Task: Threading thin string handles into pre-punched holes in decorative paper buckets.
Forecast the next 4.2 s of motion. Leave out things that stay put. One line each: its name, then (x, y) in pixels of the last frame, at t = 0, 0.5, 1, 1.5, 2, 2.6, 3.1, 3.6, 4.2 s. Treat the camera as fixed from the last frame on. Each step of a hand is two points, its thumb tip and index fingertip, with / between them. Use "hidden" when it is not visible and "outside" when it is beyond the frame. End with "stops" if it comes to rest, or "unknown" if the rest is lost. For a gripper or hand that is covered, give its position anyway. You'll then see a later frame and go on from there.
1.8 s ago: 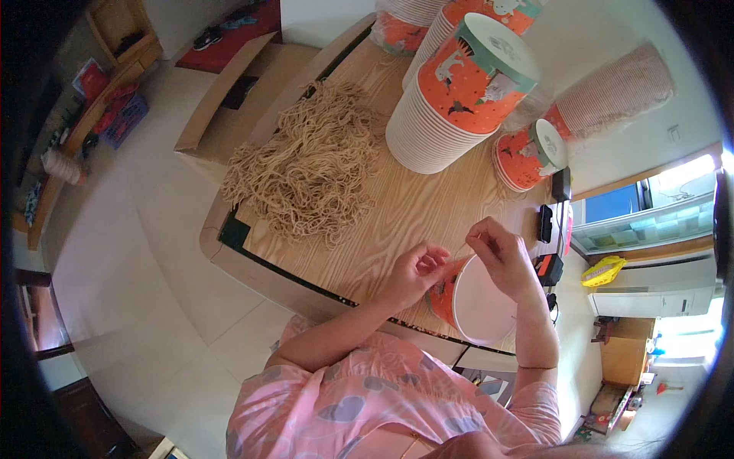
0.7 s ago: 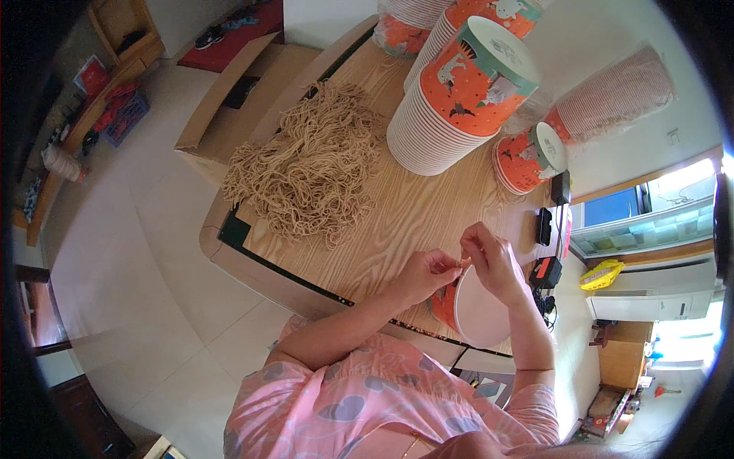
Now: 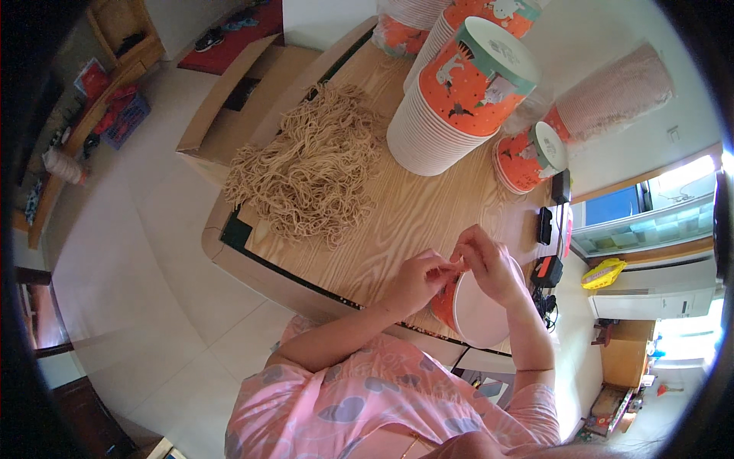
orange Halloween paper bucket: (474, 303) (466, 307) (462, 308) (444, 277) (457, 280) (455, 298) (461, 304) (463, 307) (467, 308)
thin tan string: (458, 265) (471, 248) (481, 246) (464, 243) (477, 265) (478, 301) (463, 295) (464, 303) (468, 307)
left hand: (452, 273)/(457, 262) (449, 271)/(448, 262) (435, 274)/(449, 258) (402, 247)/(413, 231) (421, 278)/(453, 264) (431, 299)/(451, 293) (439, 313)/(459, 308) (438, 317)/(454, 310) (447, 314)/(458, 302)
right hand: (465, 247)/(464, 246) (488, 235)/(490, 233) (498, 236)/(500, 233) (512, 263)/(511, 262) (508, 268)/(507, 272) (493, 305)/(494, 297) (471, 289)/(474, 286) (478, 303)/(480, 299) (472, 311)/(475, 305)

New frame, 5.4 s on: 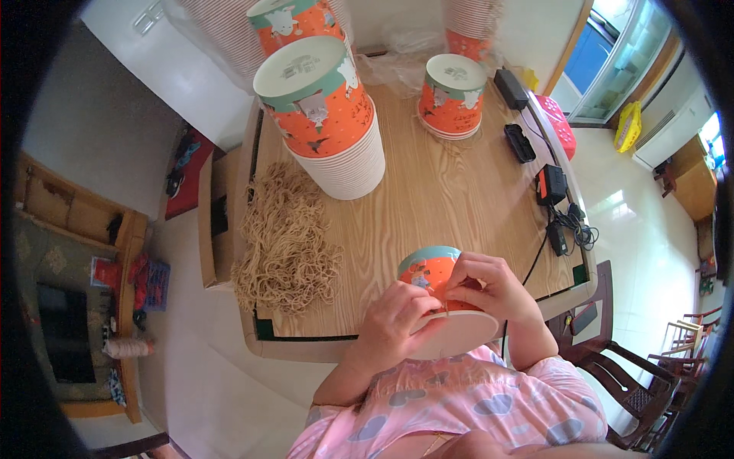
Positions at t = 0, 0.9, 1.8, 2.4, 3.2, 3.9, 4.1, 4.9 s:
orange Halloween paper bucket: (444, 302) (440, 304) (432, 296) (418, 276) (467, 64) (461, 67) (459, 71) (455, 82)
thin tan string: (445, 303) (438, 302) (432, 260) (414, 244) hidden hidden hidden hidden
left hand: (441, 321)/(437, 306) (428, 317)/(430, 307) (386, 284)/(377, 282) (363, 281)/(351, 284) (389, 251)/(385, 239) (392, 249)/(389, 246) stops
right hand: (449, 296)/(451, 291) (446, 292)/(449, 286) (477, 232)/(463, 216) (472, 263)/(455, 223) (542, 75)/(522, 56) (506, 68)/(487, 57) (500, 71)/(482, 61) (496, 75)/(477, 69)

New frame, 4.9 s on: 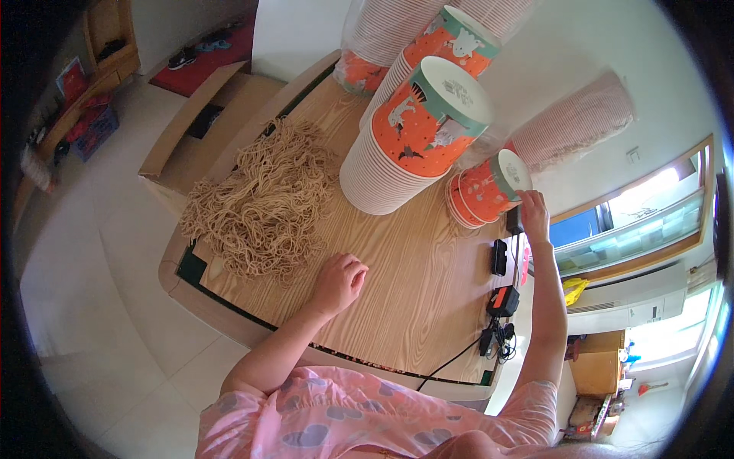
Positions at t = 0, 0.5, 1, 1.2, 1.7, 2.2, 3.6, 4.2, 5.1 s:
orange Halloween paper bucket: (430, 118) (430, 118) (430, 118) (430, 118) (430, 118) (431, 118) (444, 98) (412, 264) (407, 289)
left hand: (363, 274)/(362, 271) (362, 273)/(362, 270) (363, 274)/(363, 271) (363, 274)/(363, 271) (362, 225)/(360, 215) (369, 132)/(365, 135) (379, 115)/(374, 118) (326, 196)/(326, 189) (312, 270)/(308, 260)
right hand: (526, 205)/(519, 191) (522, 207)/(516, 195) (516, 212)/(512, 199) (513, 216)/(510, 200) (489, 197)/(490, 179) (447, 165)/(440, 168) (466, 149)/(459, 152) (466, 283)/(466, 278) (460, 323)/(457, 324)

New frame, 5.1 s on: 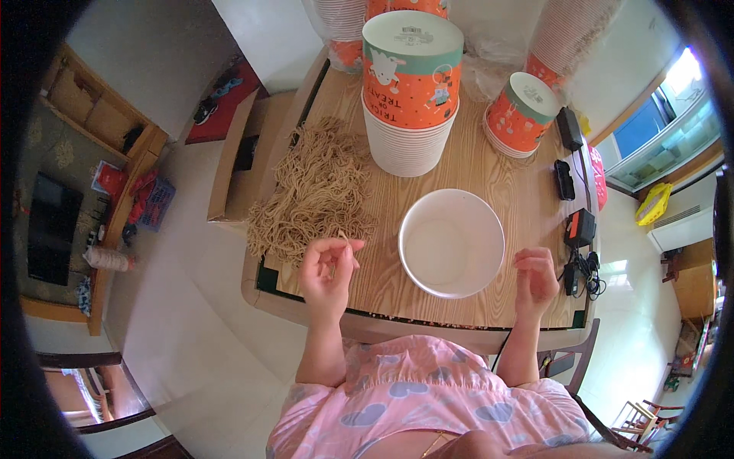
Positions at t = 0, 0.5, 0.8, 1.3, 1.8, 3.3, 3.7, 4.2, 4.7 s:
orange Halloween paper bucket: (451, 243) (451, 243) (451, 243) (449, 243) (457, 282) (470, 285) stops
thin tan string: (343, 238) (437, 301) (493, 286) (570, 275) (510, 254) (434, 256) (429, 265) stops
left hand: (349, 250)/(343, 243) (432, 308)/(432, 300) (394, 281)/(392, 276) (413, 204)/(410, 185) (418, 298)/(404, 257) (428, 269)/(430, 249) (413, 264)/(423, 249) (417, 264)/(428, 247) (421, 265)/(425, 257)
right hand: (521, 266)/(518, 267) (440, 313)/(442, 297) (637, 288)/(632, 290) (625, 275)/(624, 266) (532, 246)/(534, 238) (441, 256)/(437, 261) (434, 267)/(429, 269) stops

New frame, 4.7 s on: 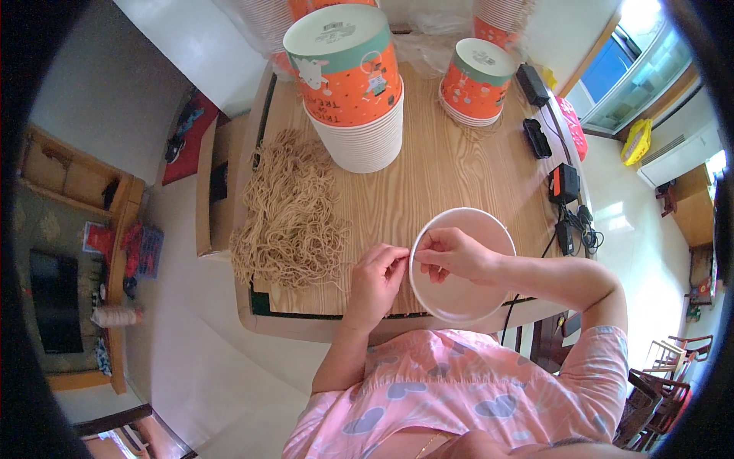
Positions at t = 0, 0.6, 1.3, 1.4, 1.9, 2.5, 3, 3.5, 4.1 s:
thin tan string: (411, 256) (371, 307) (406, 260) (408, 260) (413, 257) (413, 258) (420, 264) (422, 253) (425, 247)
left hand: (402, 259)/(404, 250) (398, 249)/(405, 250) (403, 255)/(408, 257) (406, 257)/(410, 261) (401, 245)/(411, 250) (412, 239)/(416, 259) (423, 247)/(426, 257) (421, 242)/(428, 255) (421, 251)/(425, 248)
right hand: (416, 255)/(417, 261) (415, 345)/(384, 325) (426, 273)/(415, 267) (424, 268)/(413, 260) (422, 259)/(415, 250) (423, 266)/(416, 257) (425, 267)/(421, 260) (428, 256)/(424, 249) (427, 249)/(429, 238)

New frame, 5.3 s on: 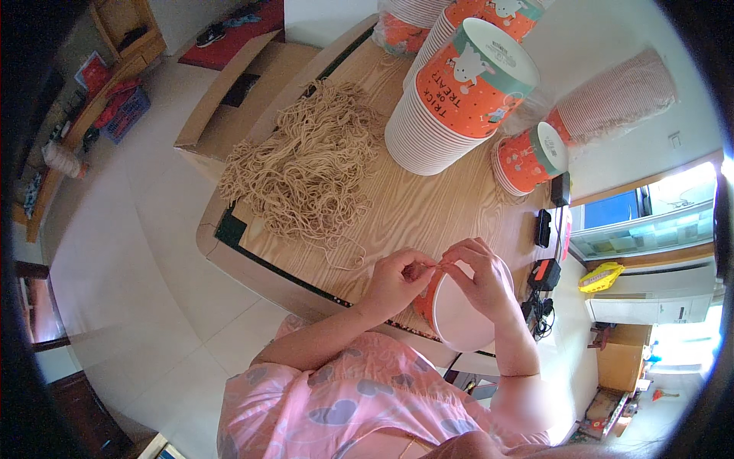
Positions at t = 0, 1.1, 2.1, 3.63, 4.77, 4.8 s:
right hand: (446, 268)/(449, 261) (448, 267)/(446, 261) (447, 265)/(445, 260) (436, 280)/(441, 274) stops

